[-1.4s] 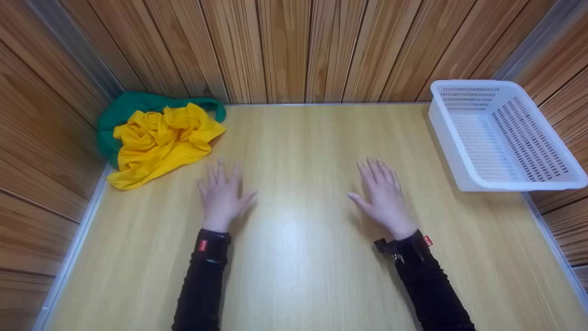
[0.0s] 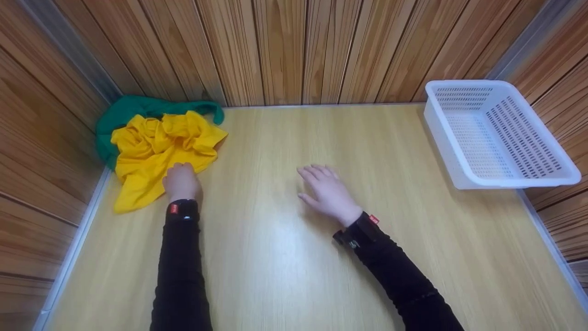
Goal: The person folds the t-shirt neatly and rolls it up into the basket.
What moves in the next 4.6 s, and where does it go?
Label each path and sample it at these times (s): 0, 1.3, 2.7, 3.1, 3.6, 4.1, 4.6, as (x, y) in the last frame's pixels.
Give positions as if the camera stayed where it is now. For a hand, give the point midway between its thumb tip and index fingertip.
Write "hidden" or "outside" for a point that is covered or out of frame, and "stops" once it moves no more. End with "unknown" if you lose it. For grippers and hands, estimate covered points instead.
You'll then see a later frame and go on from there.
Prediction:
yellow t-shirt: (164, 152) (214, 178) (269, 173) (274, 171) (274, 187) (289, 190) (289, 191)
left hand: (195, 174) (272, 192) (235, 175) (232, 167) (250, 196) (252, 192) (271, 169)
right hand: (303, 182) (285, 187) (340, 146) (342, 148) (353, 165) (372, 167) (327, 179)

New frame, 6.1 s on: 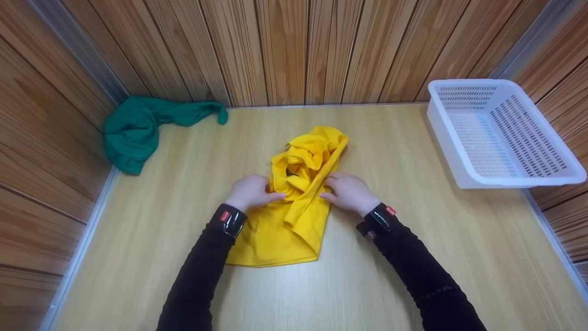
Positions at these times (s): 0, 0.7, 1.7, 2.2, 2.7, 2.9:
yellow t-shirt: (294, 202) (294, 198) (292, 169) (286, 154) (288, 132) (288, 143)
left hand: (280, 196) (279, 190) (226, 151) (177, 128) (153, 100) (152, 114)
right hand: (326, 192) (300, 236) (338, 194) (398, 135) (423, 99) (422, 101)

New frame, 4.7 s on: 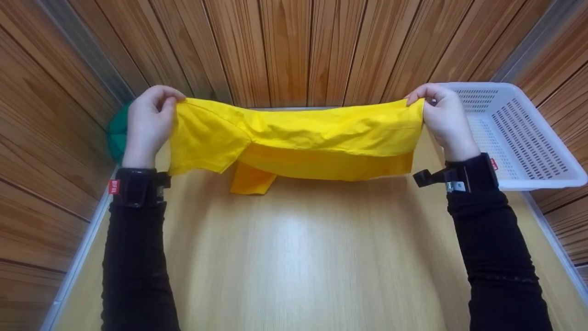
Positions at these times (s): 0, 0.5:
yellow t-shirt: (289, 141) (290, 170)
left hand: (183, 99) (185, 125)
right hand: (417, 106) (414, 137)

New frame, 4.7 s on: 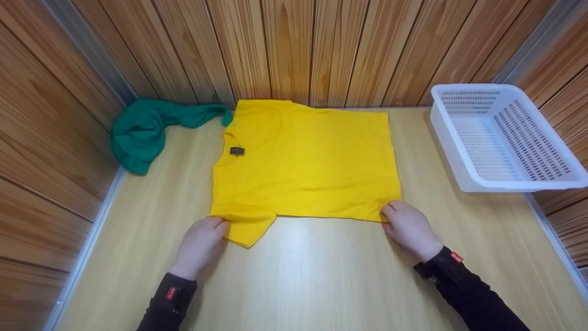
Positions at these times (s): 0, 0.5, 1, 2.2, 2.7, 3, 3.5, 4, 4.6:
yellow t-shirt: (304, 165) (303, 166) (304, 167) (302, 185) (303, 192) (303, 199) (305, 205) (307, 208) (307, 193)
left hand: (230, 230) (228, 237) (226, 238) (231, 262) (230, 270) (230, 275) (229, 279) (232, 270) (233, 212)
right hand: (388, 219) (389, 221) (391, 220) (396, 239) (398, 249) (402, 255) (405, 265) (410, 264) (411, 229)

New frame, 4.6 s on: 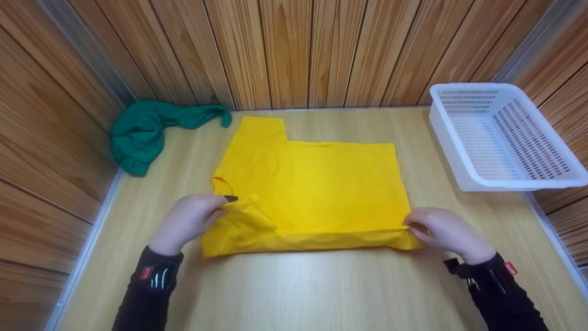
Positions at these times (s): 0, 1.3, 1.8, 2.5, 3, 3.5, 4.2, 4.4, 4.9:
yellow t-shirt: (306, 194) (308, 184) stops
left hand: (232, 213) (252, 153) (254, 150) (257, 151) (243, 163) (229, 178) (226, 203) (224, 210) (220, 214)
right hand: (411, 229) (400, 190) (401, 191) (400, 187) (401, 187) (406, 189) (407, 221) stops

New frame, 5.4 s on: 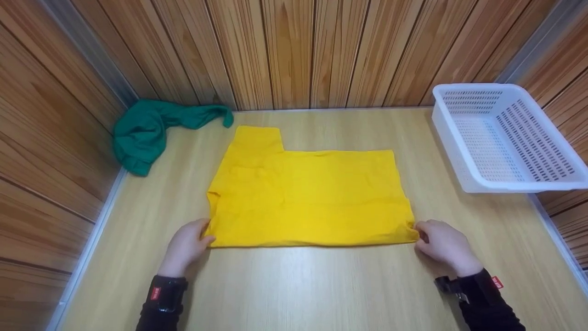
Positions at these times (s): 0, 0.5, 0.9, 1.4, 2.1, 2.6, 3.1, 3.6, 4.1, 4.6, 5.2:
yellow t-shirt: (305, 196) (306, 208) (307, 215) (308, 224) stops
left hand: (215, 229) (212, 245) (211, 254) (210, 263) (210, 268) (224, 203) (237, 163) (240, 155) (242, 155) (238, 163) (239, 153)
right hand: (422, 239) (426, 253) (430, 265) (435, 277) (437, 273) (414, 214) (401, 185) (401, 177) stops

